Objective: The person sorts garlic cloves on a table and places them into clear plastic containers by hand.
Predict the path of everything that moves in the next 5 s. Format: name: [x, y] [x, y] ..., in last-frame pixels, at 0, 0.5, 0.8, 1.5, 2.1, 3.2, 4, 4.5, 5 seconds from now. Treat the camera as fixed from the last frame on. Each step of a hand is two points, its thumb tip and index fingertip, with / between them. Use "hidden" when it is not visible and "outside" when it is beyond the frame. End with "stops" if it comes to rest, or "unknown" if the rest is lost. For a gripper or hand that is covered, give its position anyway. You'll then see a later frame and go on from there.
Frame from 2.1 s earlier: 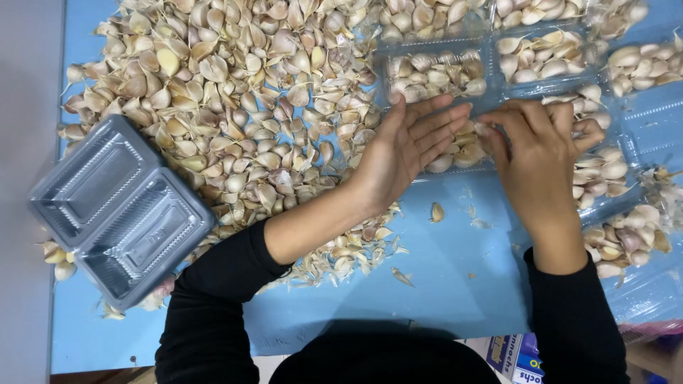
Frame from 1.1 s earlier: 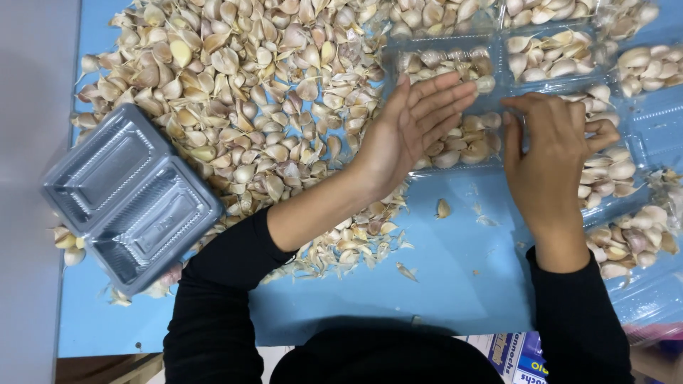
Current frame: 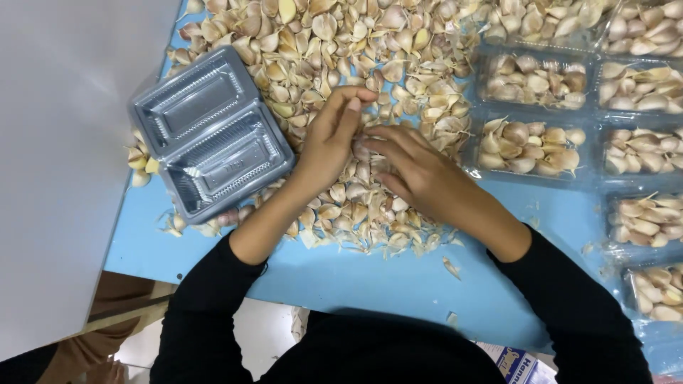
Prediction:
handful of garlic cloves: hidden hidden hidden [357, 142] [393, 126] [361, 158] [364, 163] [327, 148] [326, 149]
left hand: [357, 101]/[373, 96] [307, 100]/[353, 88] [335, 114]/[357, 97] [334, 141]/[361, 105] [346, 124]/[377, 112] [356, 134]/[378, 135] [358, 136]/[388, 138] [320, 116]/[328, 128] [319, 116]/[328, 122]
right hand: [376, 177]/[363, 145] [356, 156]/[357, 148] [359, 165]/[347, 151] [369, 173]/[353, 162] [400, 95]/[373, 104] [378, 167]/[377, 162] [382, 132]/[378, 122] [409, 223]/[386, 163] [370, 191]/[361, 142]

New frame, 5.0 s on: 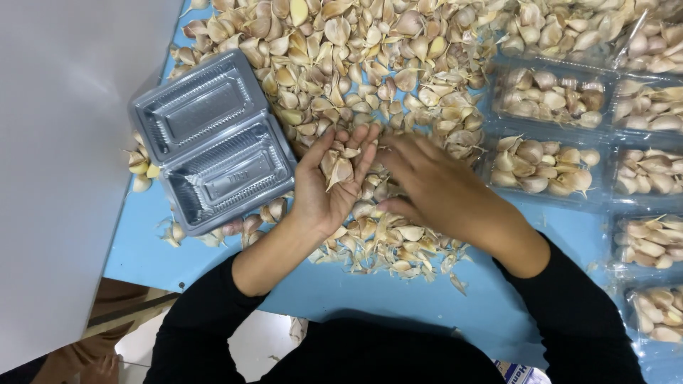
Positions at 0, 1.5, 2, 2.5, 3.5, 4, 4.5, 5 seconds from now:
handful of garlic cloves: [339, 166] [341, 163] [346, 163] [365, 172] [366, 192] [421, 196] [469, 198] [441, 188]
plump pale garlic clove: hidden hidden hidden hidden hidden hidden [521, 190] [554, 149]
left hand: [333, 131]/[342, 139] [333, 131]/[352, 132] [339, 136]/[355, 136] [355, 145]/[376, 141] [359, 153]/[380, 164] [429, 156]/[439, 161] [474, 160]/[505, 168] [444, 155]/[462, 159]
right hand: [383, 210]/[376, 160] [372, 178]/[383, 155] [401, 173]/[388, 149] [391, 159]/[378, 143] [374, 193]/[358, 179] [457, 191]/[443, 183] [546, 180]/[546, 171] [583, 149]/[582, 145]

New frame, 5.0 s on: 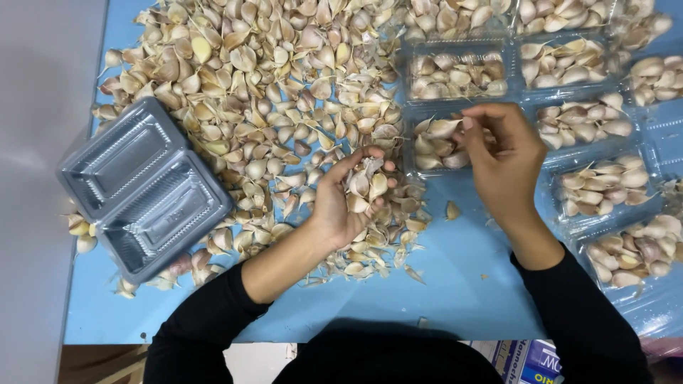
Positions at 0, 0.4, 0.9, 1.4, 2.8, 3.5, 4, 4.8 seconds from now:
handful of garlic cloves: [365, 186] [350, 189] [350, 192] [350, 196] [336, 202] [338, 204] [340, 200] [358, 181]
plump pale garlic clove: [442, 128] [430, 126] [429, 124] stops
white teardrop garlic clove: hidden hidden hidden hidden [339, 194] [352, 176] [377, 189] [392, 162]
left hand: [358, 154]/[378, 153] [340, 156]/[362, 155] [342, 160]/[360, 160] [345, 162]/[360, 164] [325, 163]/[344, 160] [332, 162]/[349, 179] [363, 182]/[366, 184] [369, 150]/[376, 160]
right hand: [472, 121]/[469, 118] [457, 130]/[450, 127] [436, 131]/[444, 120] [428, 112]/[431, 115] [333, 211]/[332, 179] [362, 190]/[356, 160] [383, 186]/[377, 173] [421, 170]/[414, 176]

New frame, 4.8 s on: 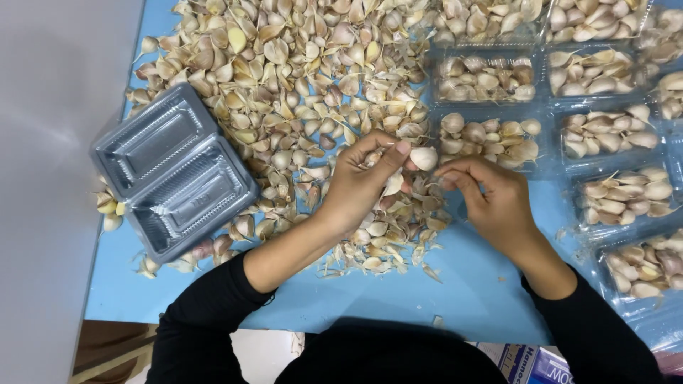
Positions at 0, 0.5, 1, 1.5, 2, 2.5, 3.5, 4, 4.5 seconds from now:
handful of garlic cloves: [388, 175] [449, 180] [455, 172] [453, 178] [453, 187] [454, 190] [457, 188] [451, 189] [448, 191]
white teardrop garlic clove: [424, 158] [504, 158] [542, 136] stops
slender tan garlic clove: hidden hidden hidden [471, 167] [483, 181] [526, 145] [520, 148] [526, 146] [527, 149]
cream curved garlic clove: hidden hidden hidden [447, 191] [448, 203] [447, 205] [452, 203] [448, 207] [443, 209]
left hand: [402, 145]/[407, 155] [467, 150]/[475, 153] [466, 132]/[472, 143] [451, 130]/[478, 140] [460, 143]/[481, 139] [467, 151]/[478, 154] [467, 148]/[479, 152] [455, 148]/[471, 154] [453, 147]/[469, 159]
right hand: [450, 169]/[441, 174] [492, 164]/[509, 138] [538, 142]/[554, 117] [538, 138]/[540, 124] [466, 192]/[475, 160] [554, 139]/[564, 137] [534, 146]/[537, 142] [470, 188]/[468, 187] [548, 138]/[549, 138]

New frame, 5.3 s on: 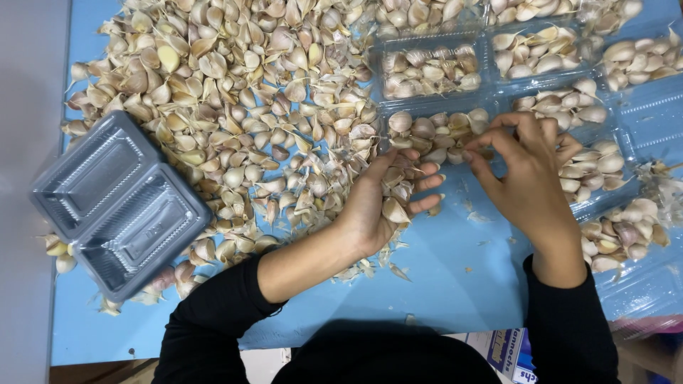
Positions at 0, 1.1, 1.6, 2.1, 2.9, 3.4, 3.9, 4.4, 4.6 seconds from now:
handful of garlic cloves: [397, 193] [400, 184] [396, 177] [393, 176] [372, 153] [315, 160] hidden hidden hidden
cream curved garlic clove: [394, 211] [403, 207] [460, 139] [457, 143] hidden hidden hidden hidden hidden
left hand: [395, 147]/[414, 158] [391, 151]/[413, 153] [390, 146]/[407, 152] [390, 143]/[405, 150] [363, 122]/[378, 125] [317, 137]/[334, 138] [337, 256]/[317, 178] [306, 211]/[281, 154] [288, 208]/[269, 159]
right hand: [469, 155]/[473, 148] [418, 209]/[419, 209] [471, 134]/[481, 137] [473, 137]/[479, 140] [439, 123]/[444, 121] [369, 173]/[376, 165] [344, 288]/[321, 210] [305, 221]/[295, 171] [306, 219]/[281, 166]

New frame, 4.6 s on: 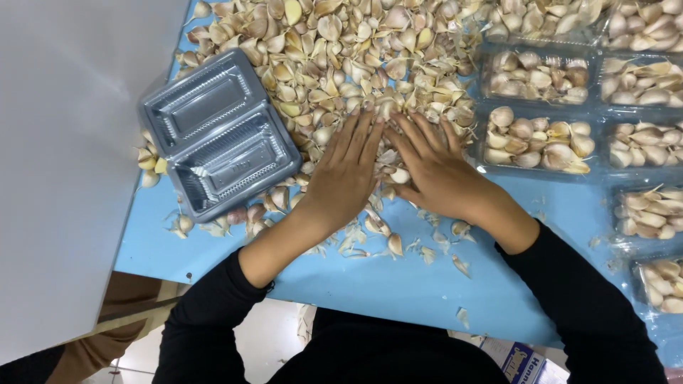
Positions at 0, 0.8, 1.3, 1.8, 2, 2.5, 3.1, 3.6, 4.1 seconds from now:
stack of clear plastic clamshell containers: [219, 134] [233, 127] [313, 91] [328, 89] stops
left hand: [377, 174]/[379, 121] [306, 171]/[294, 145] [358, 162]/[362, 143] [346, 159]/[359, 141] [343, 159]/[361, 141] [330, 155]/[358, 132] [351, 155]/[360, 134] [360, 155]/[360, 144] [359, 152]/[360, 142]
right hand: [393, 188]/[385, 131] [316, 162]/[294, 119] [376, 169]/[378, 135] [407, 151]/[379, 143] [401, 154]/[379, 142] [422, 147]/[386, 139] [412, 151]/[385, 141] [413, 151]/[389, 140] [397, 156]/[387, 139]

